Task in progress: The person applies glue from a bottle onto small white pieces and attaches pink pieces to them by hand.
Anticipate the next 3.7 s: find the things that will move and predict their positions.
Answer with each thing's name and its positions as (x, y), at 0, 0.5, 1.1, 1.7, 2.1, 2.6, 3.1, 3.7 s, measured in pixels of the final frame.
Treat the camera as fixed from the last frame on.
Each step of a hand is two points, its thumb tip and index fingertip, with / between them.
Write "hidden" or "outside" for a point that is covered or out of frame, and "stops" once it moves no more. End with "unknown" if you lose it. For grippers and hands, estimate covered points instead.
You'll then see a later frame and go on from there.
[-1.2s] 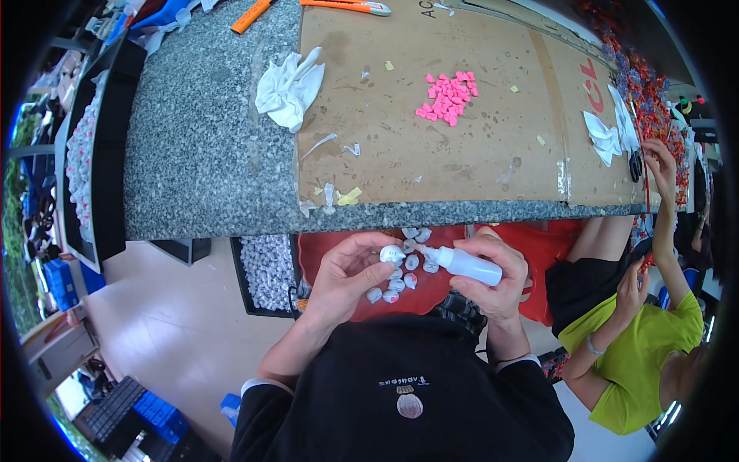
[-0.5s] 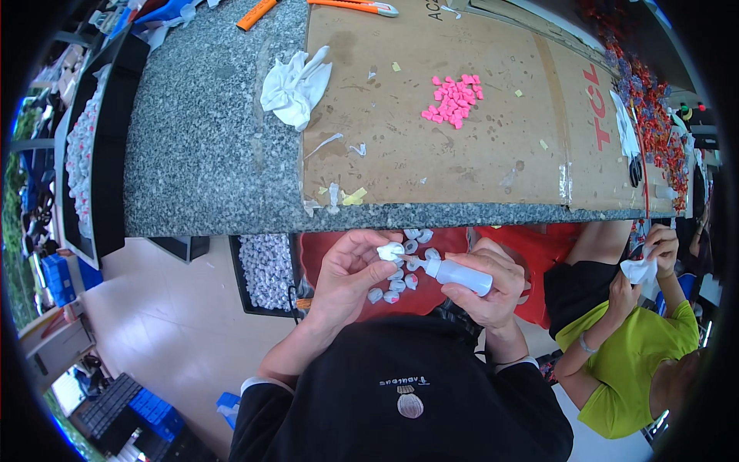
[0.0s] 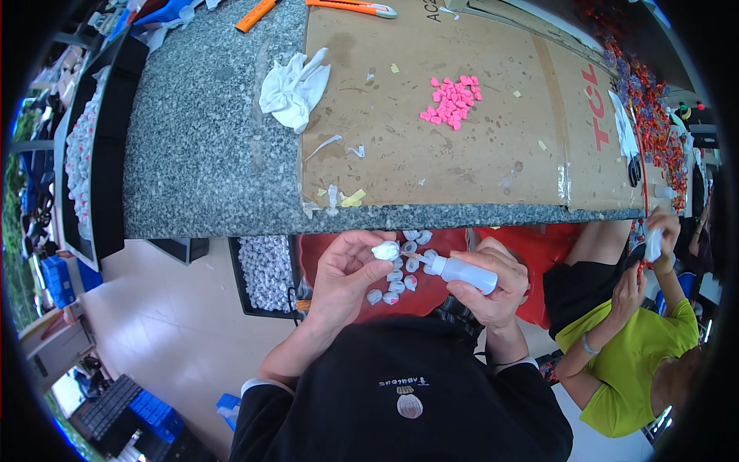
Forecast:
white plastic glue bottle: (465, 274) (472, 263) (419, 156) (419, 156) (419, 156) (419, 156) (453, 159) (522, 169)
small white piece: (386, 251) (386, 249) (381, 250) (397, 250) (403, 258) (404, 267) hidden hidden
tiny pink piece: hidden hidden hidden hidden (413, 250) (413, 268) hidden hidden
left hand: (388, 267)/(378, 243) (389, 264)/(376, 240) (381, 265)/(380, 237) (397, 267)/(388, 241) (407, 272)/(400, 252) (402, 275)/(402, 255) (389, 263)/(388, 243) (556, 5)/outside
right hand: (446, 282)/(457, 255) (453, 274)/(465, 242) (451, 164)/(460, 140) (443, 239)/(438, 226) (424, 260)/(424, 247) (428, 265)/(429, 256) (445, 169)/(460, 140) (503, 174)/(518, 157)

